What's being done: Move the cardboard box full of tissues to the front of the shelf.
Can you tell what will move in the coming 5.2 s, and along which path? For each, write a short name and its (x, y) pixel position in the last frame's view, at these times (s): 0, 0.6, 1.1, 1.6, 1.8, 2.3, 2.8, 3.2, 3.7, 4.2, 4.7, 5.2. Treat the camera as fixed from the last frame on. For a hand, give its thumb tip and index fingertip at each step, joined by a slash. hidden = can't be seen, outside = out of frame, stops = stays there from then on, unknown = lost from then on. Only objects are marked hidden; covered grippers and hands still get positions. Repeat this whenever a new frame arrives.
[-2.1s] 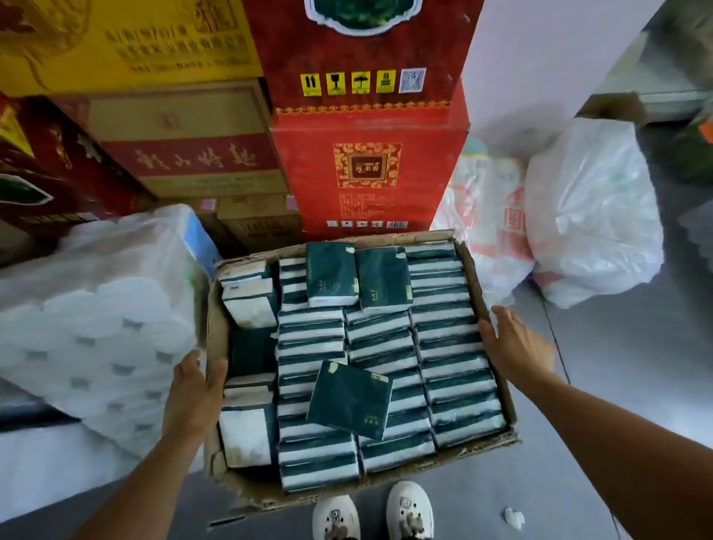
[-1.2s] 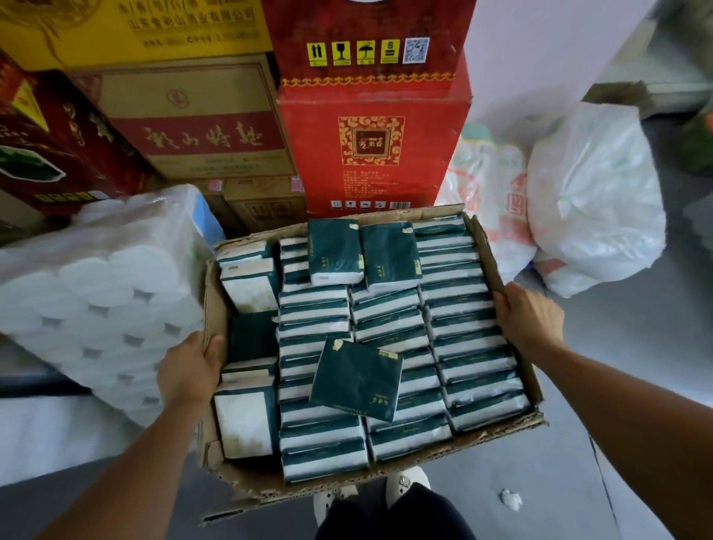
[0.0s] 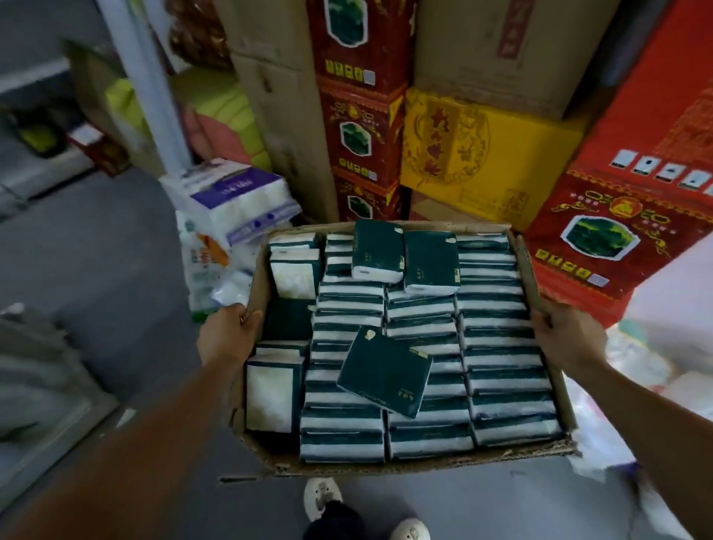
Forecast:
cardboard box of tissue packs: (399, 345) (178, 336) outside outside outside outside hidden hidden hidden hidden hidden hidden
green tissue pack: (384, 371) (185, 363) (11, 451) outside outside outside hidden hidden hidden hidden hidden hidden
green tissue pack: (431, 262) (160, 248) outside outside outside hidden hidden hidden hidden hidden hidden hidden
green tissue pack: (378, 251) (111, 265) outside outside outside hidden hidden hidden hidden hidden hidden hidden
green tissue pack: (295, 274) (32, 336) outside outside outside hidden hidden hidden hidden hidden hidden hidden
green tissue pack: (281, 349) (61, 416) outside outside outside hidden hidden hidden hidden hidden hidden hidden
green tissue pack: (272, 395) (82, 464) outside outside outside hidden hidden hidden hidden hidden hidden hidden
green tissue pack: (287, 320) (55, 384) outside outside outside hidden hidden hidden hidden hidden hidden hidden
green tissue pack: (294, 242) (3, 306) outside outside hidden hidden hidden hidden hidden hidden hidden hidden
left hand: (255, 311)/(244, 333) outside outside outside outside unknown
right hand: (540, 313)/(541, 326) (280, 240)/(292, 251) (47, 272)/(67, 279) outside outside outside unknown

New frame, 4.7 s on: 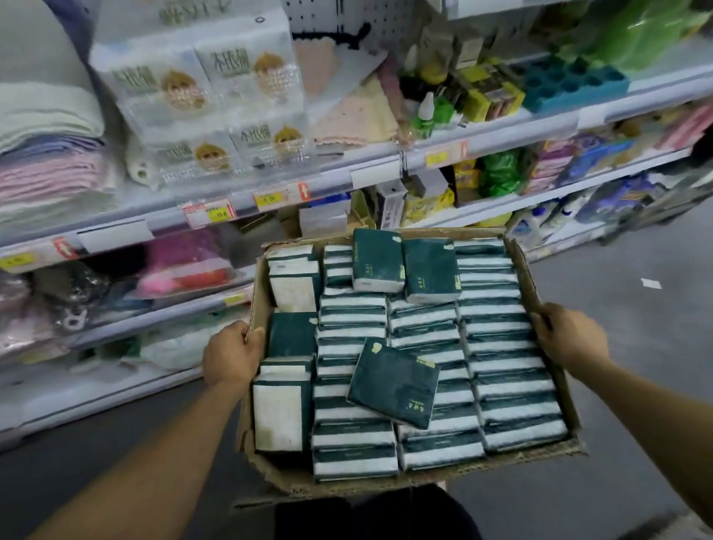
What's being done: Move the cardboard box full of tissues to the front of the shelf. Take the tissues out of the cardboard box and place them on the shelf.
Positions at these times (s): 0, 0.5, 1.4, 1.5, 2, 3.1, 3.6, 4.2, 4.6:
cardboard box of tissue packs: (403, 356) (411, 318) (409, 311) (415, 307) stops
green tissue pack: (393, 382) (408, 350) (408, 343) (407, 344) (413, 343) (411, 233) (529, 52) outside outside
green tissue pack: (431, 269) (417, 247) (409, 250) (410, 249) (410, 249) (498, 174) outside outside outside
green tissue pack: (378, 261) (368, 248) (365, 252) (360, 248) stops
green tissue pack: (286, 364) (319, 347) (324, 343) (326, 344) (326, 344) hidden hidden hidden hidden
green tissue pack: (281, 414) (329, 387) (335, 380) stops
green tissue pack: (292, 334) (316, 322) (319, 321) (321, 320) (321, 320) hidden hidden hidden hidden
left hand: (254, 329)/(248, 350) (276, 328)/(274, 350) (289, 326)/(281, 342) (292, 322)/(278, 331) (424, 339)/(380, 308) (422, 216)/(402, 210) (549, 13)/(504, 17) outside outside
right hand: (535, 314)/(543, 324) (506, 269)/(516, 278) (492, 264)/(497, 271) (492, 256)/(497, 258) (402, 244)/(423, 224) (509, 173)/(517, 159) outside outside outside

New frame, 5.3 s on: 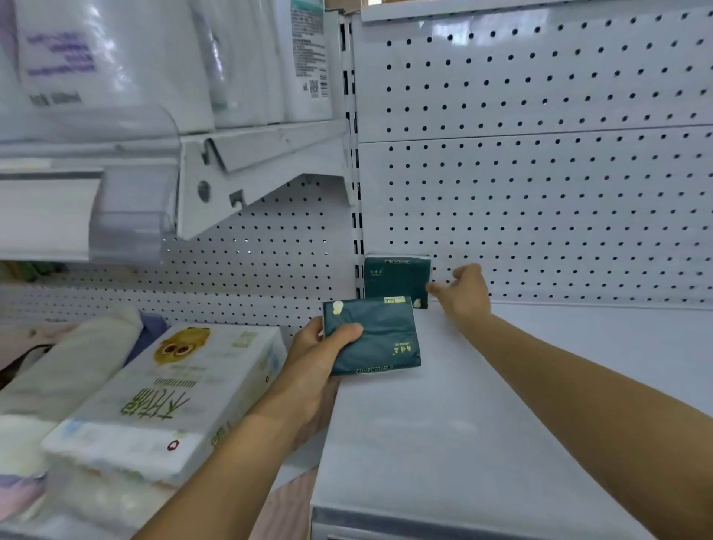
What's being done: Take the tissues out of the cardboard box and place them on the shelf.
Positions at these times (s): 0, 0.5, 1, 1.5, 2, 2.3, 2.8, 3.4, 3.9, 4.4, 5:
green tissue pack: (372, 335) (457, 304) (466, 283) stops
left hand: (360, 326)/(357, 318) (393, 288)/(372, 268) (392, 294)/(376, 271) (394, 293)/(373, 272) (361, 421)/(335, 366) outside outside outside outside outside outside
right hand: (426, 281)/(449, 278) (482, 304)/(483, 289) (492, 280)/(494, 273) (494, 279)/(515, 271) (444, 413)/(457, 360) outside outside outside outside outside outside

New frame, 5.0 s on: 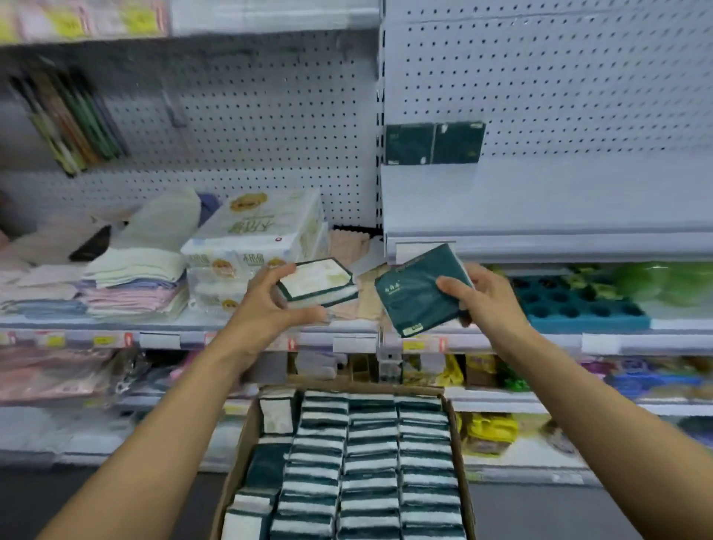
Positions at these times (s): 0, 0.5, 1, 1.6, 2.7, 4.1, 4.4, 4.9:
green tissue pack: (424, 289) (556, 167) (549, 152) (508, 143) stops
green tissue pack: (317, 283) (417, 178) (477, 148) (476, 148) (576, 135) (561, 136) stops
left hand: (330, 309)/(305, 267) (400, 170)/(389, 189) (461, 127)/(454, 149) (457, 133)/(453, 151) (500, 155)/(506, 113) (506, 189)/(481, 156) (407, 300)/(390, 266) (269, 444)/(258, 425)
right hand: (439, 278)/(442, 284) (579, 156)/(589, 162) (564, 146)/(571, 147) (523, 142)/(533, 137) (594, 137)/(595, 128) (557, 184)/(559, 159) (455, 296)/(453, 269) (337, 424)/(331, 402)

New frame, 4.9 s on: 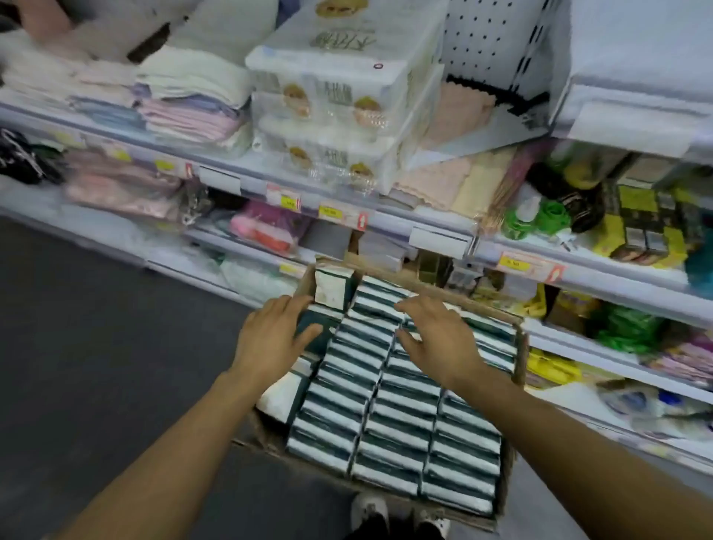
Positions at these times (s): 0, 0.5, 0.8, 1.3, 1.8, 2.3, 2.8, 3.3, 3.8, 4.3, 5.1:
green tissue pack: (306, 360) (306, 360) (299, 364) (310, 317) (434, 279) outside outside outside outside outside outside
green tissue pack: (283, 395) (283, 395) (281, 397) (261, 381) (393, 317) outside outside outside outside outside outside
left hand: (318, 324)/(309, 300) (285, 389)/(296, 356) (272, 379)/(293, 356) (267, 381)/(250, 370) (358, 274)/(362, 274) outside outside outside outside outside outside
right hand: (397, 328)/(395, 302) (329, 334)/(324, 328) (304, 362)/(318, 354) (318, 318)/(329, 312) (487, 298)/(470, 279) outside outside outside outside outside outside

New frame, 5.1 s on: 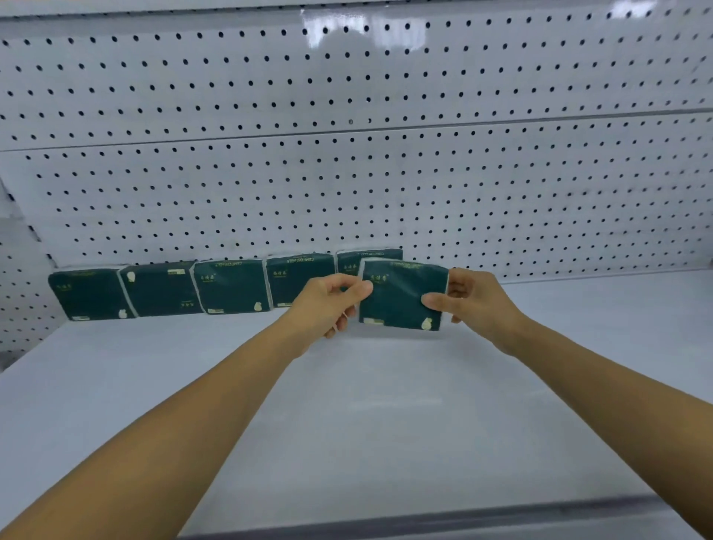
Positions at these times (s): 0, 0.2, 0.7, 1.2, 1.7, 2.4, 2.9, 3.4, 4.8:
green tissue pack: (403, 294) (454, 288) (440, 270) (440, 271) (440, 271) hidden hidden hidden hidden
left hand: (369, 281)/(369, 288) (378, 291)/(367, 254) (358, 304)/(366, 252) (378, 292)/(371, 232) (176, 489)/(137, 400) outside outside outside unknown
right hand: (424, 297)/(426, 289) (476, 291)/(473, 282) (458, 272)/(469, 259) (462, 271)/(486, 248) (285, 470)/(310, 389) outside outside outside unknown

